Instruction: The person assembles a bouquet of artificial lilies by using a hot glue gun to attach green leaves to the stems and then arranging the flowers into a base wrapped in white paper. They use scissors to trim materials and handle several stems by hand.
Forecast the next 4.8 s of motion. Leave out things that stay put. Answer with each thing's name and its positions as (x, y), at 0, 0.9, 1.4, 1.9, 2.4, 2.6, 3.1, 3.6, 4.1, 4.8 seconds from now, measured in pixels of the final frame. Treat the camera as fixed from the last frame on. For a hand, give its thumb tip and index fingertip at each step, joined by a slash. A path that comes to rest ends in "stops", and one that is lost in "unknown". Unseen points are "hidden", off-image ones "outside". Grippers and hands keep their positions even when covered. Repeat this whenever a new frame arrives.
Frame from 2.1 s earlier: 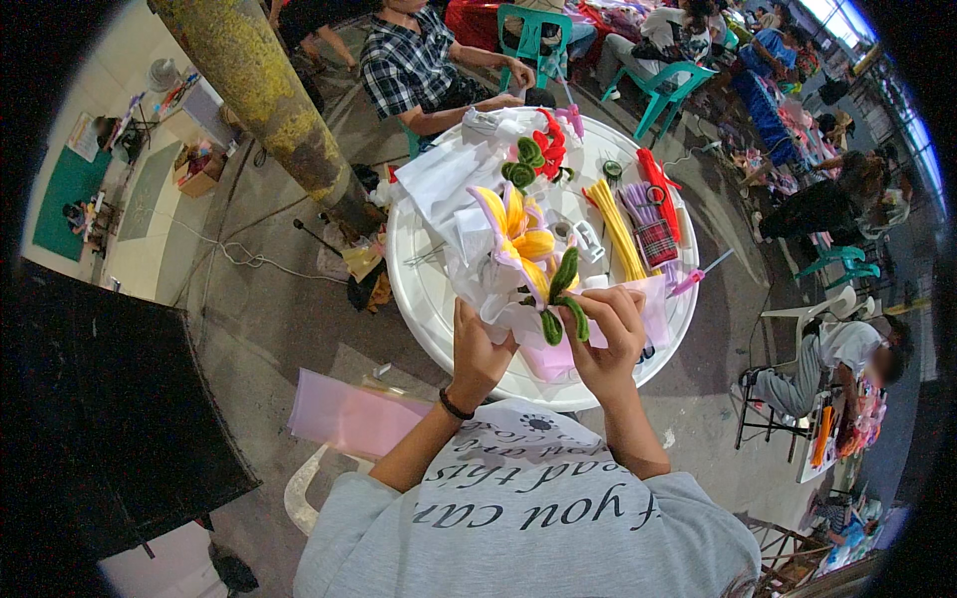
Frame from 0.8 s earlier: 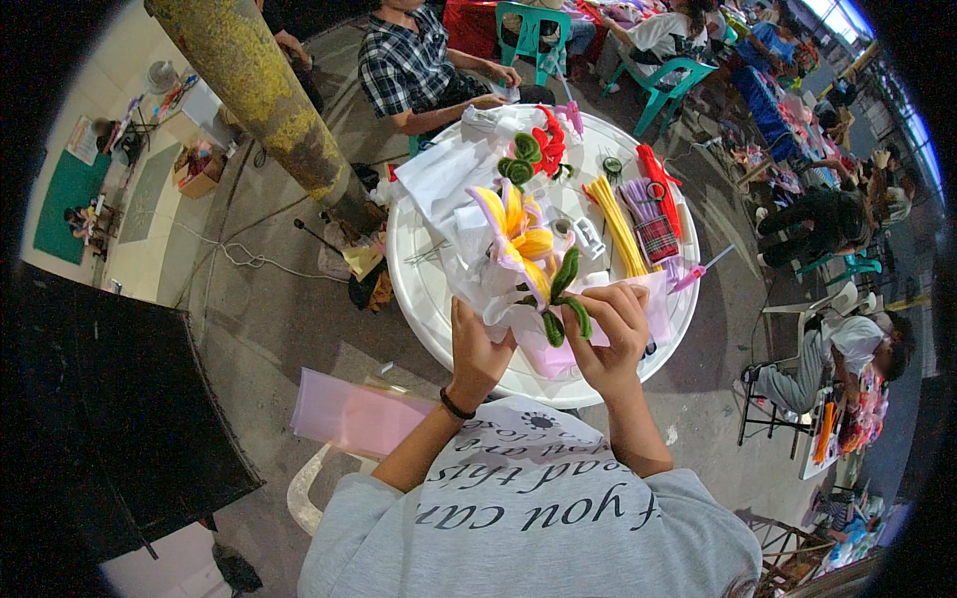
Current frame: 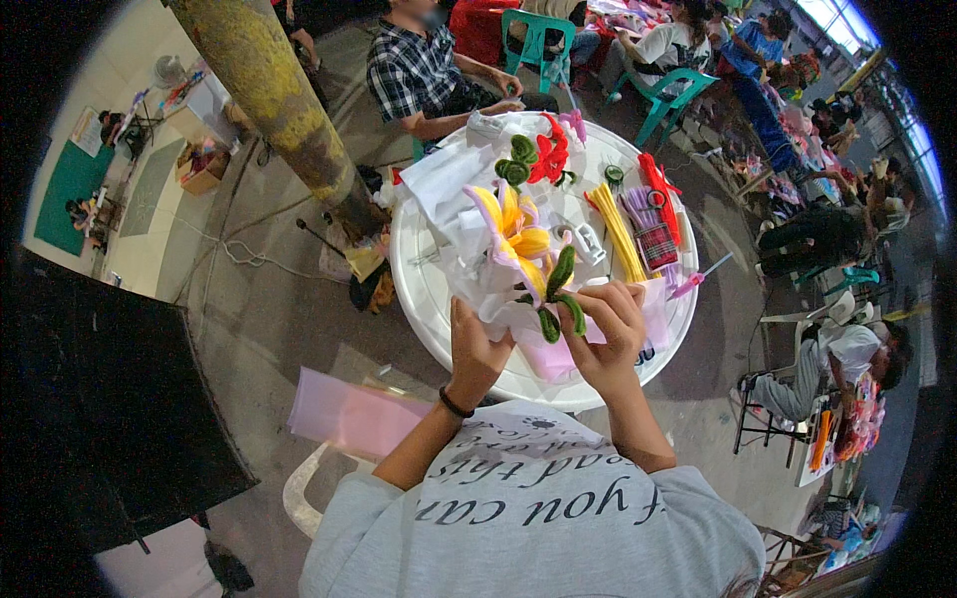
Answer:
yellow lily bouquet with green leaves in white paper: (505, 259) (494, 265) (502, 270) (504, 271) (504, 271) (504, 273) (501, 279) (499, 282) (497, 283) (501, 275)
left hand: (514, 328)/(493, 290) (492, 333)/(453, 299) (501, 343)/(461, 304) (500, 347)/(469, 313) (502, 346)/(472, 312) (506, 344)/(481, 310) (501, 351)/(477, 316) (500, 354)/(478, 322) (500, 351)/(476, 321) (499, 350)/(471, 317)
right hand: (562, 324)/(568, 297) (550, 327)/(553, 303) (556, 321)/(564, 309) (556, 331)/(564, 310) (557, 332)/(564, 310) (556, 337)/(563, 312) (553, 342)/(558, 315) (550, 345)/(553, 319) (550, 346)/(551, 318) (555, 337)/(555, 309)

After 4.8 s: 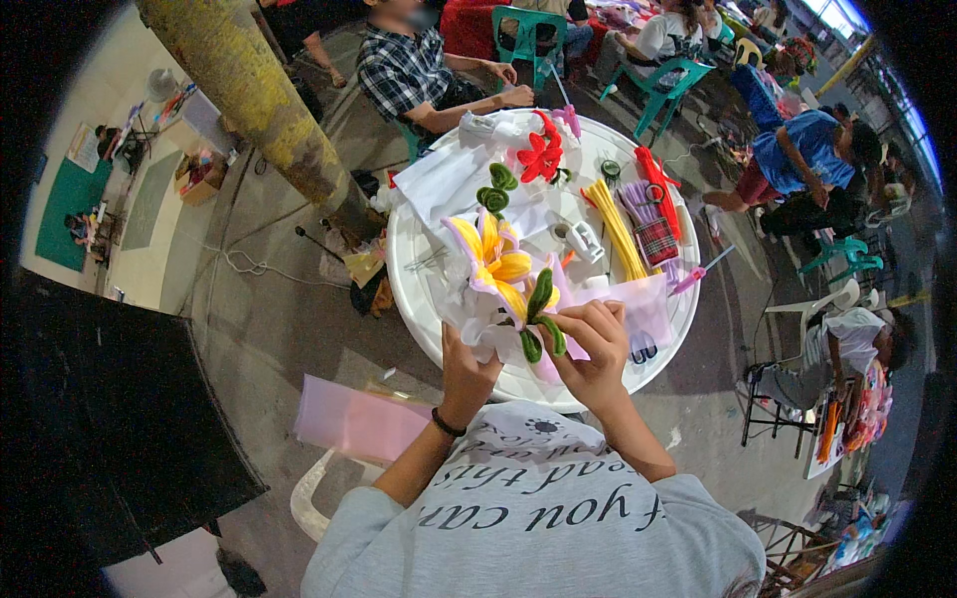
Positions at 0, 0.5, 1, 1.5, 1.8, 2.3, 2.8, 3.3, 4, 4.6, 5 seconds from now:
yellow lily bouquet with green leaves in white paper: (495, 281) (497, 267) (498, 264) (498, 265) (497, 265) (517, 262) (593, 271) (590, 267) (563, 265) (556, 264) (551, 261)
left hand: (497, 355)/(468, 323) (500, 341)/(470, 311) (502, 337)/(480, 309) (501, 337)/(483, 312) (501, 338)/(485, 314) (518, 337)/(505, 303) (565, 340)/(556, 303) (565, 339)/(555, 307) (537, 339)/(530, 304) (540, 331)/(530, 298) (539, 330)/(526, 296)
right hand: (549, 344)/(548, 317) (545, 321)/(547, 298) (548, 317)/(549, 291) (545, 313)/(549, 295) (543, 313)/(547, 295) (561, 321)/(568, 301) (623, 332)/(636, 323) (627, 332)/(640, 311) (604, 320)/(626, 303) (602, 321)/(619, 302) (597, 319)/(613, 300)

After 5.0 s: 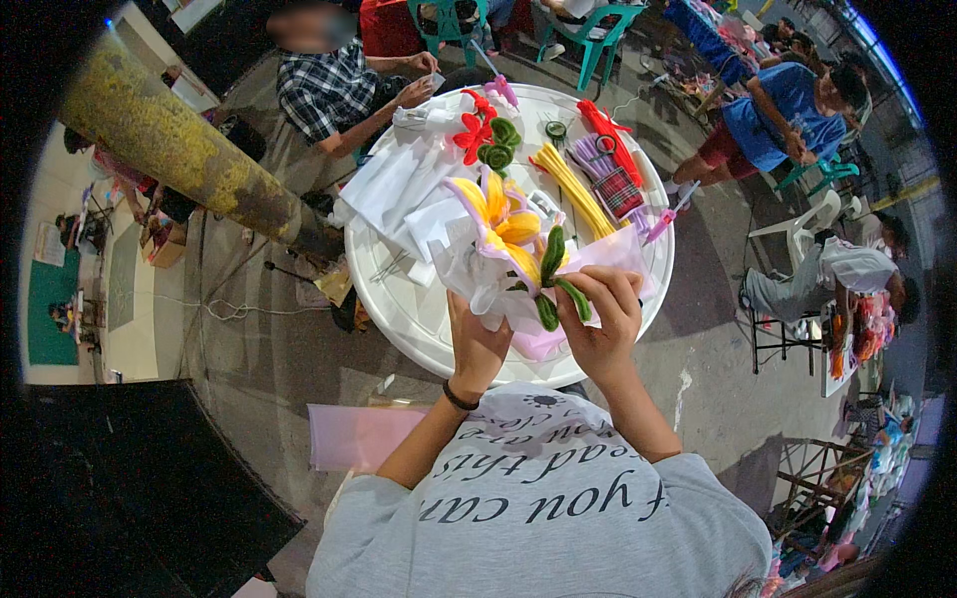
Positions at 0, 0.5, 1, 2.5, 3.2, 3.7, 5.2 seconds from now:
yellow lily bouquet with green leaves in white paper: (501, 245) (494, 247) (492, 246) (503, 249) (493, 251) (485, 248) (421, 254)
left hand: (509, 314)/(488, 283) (509, 315)/(490, 286) (517, 317)/(495, 281) (507, 315)/(492, 290) (504, 313)/(493, 289) (500, 315)/(470, 281) (455, 318)/(417, 295)
right hand: (557, 297)/(568, 275) (551, 305)/(560, 277) (558, 309)/(564, 277) (566, 305)/(572, 285) (553, 302)/(557, 283) (548, 308)/(552, 274) (512, 260)/(498, 246)

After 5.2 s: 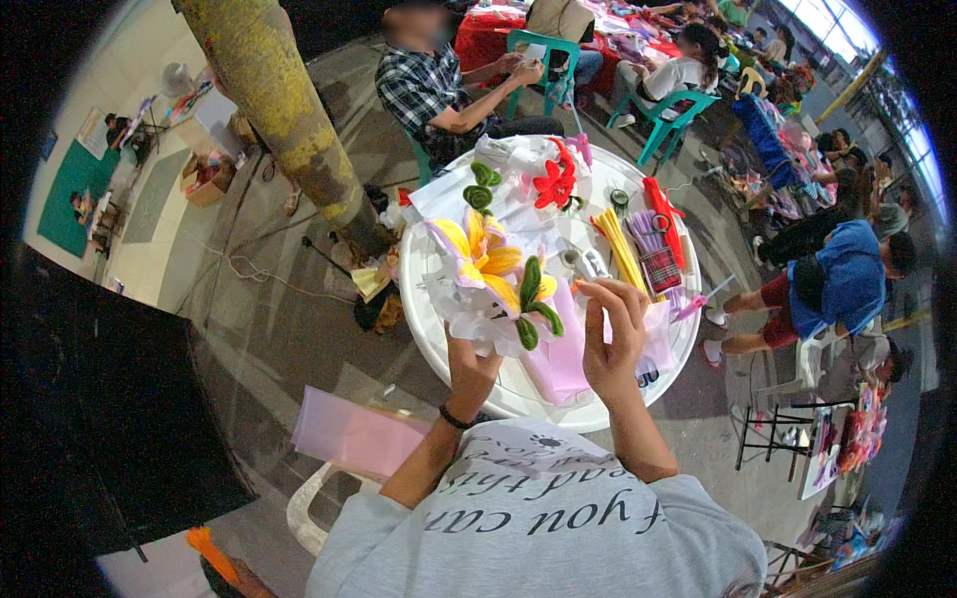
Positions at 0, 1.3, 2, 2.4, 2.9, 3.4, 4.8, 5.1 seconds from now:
yellow lily bouquet with green leaves in white paper: (487, 275) (394, 286) (413, 284) (420, 281) (432, 280) (451, 274) (451, 282) (453, 281)
left hand: (502, 343)/(474, 311) (436, 337)/(424, 326) (458, 337)/(436, 320) (460, 336)/(435, 317) (468, 334)/(443, 313) (486, 332)/(468, 308) (484, 344)/(468, 322) (483, 344)/(470, 321)
right hand: (588, 301)/(583, 285) (552, 280)/(565, 229) (555, 272)/(560, 211) (564, 266)/(563, 220) (584, 288)/(572, 240) (639, 245)/(648, 179) (615, 289)/(616, 230) (606, 295)/(602, 238)

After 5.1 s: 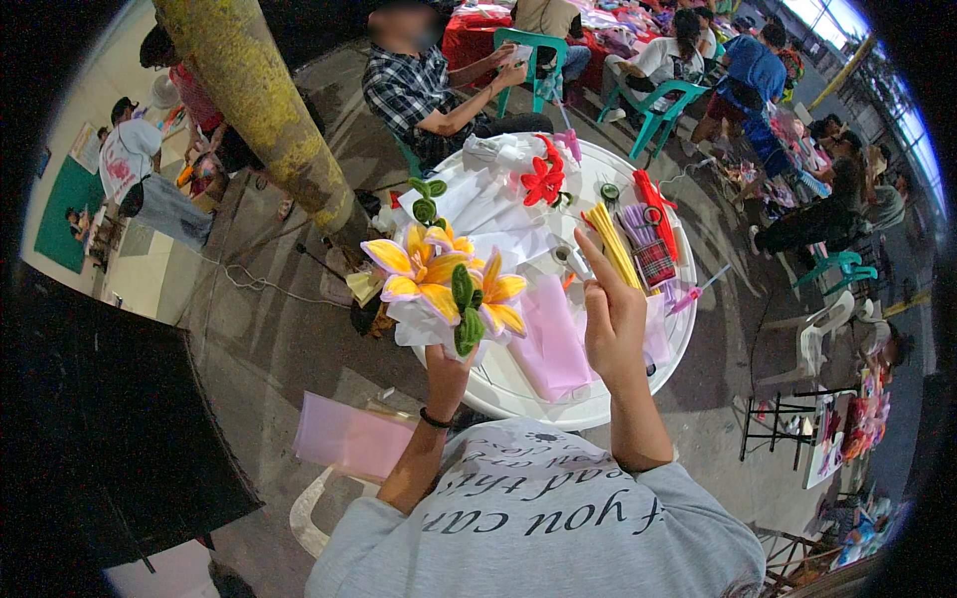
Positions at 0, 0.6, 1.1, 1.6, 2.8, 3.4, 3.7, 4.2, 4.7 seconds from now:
right hand: (591, 290)/(584, 232) (580, 295)/(572, 241) (578, 280)/(570, 232) (572, 290)/(562, 249) (585, 272)/(581, 223) (581, 285)/(580, 234) (574, 289)/(572, 237) (566, 294)/(562, 241) (561, 301)/(553, 249)

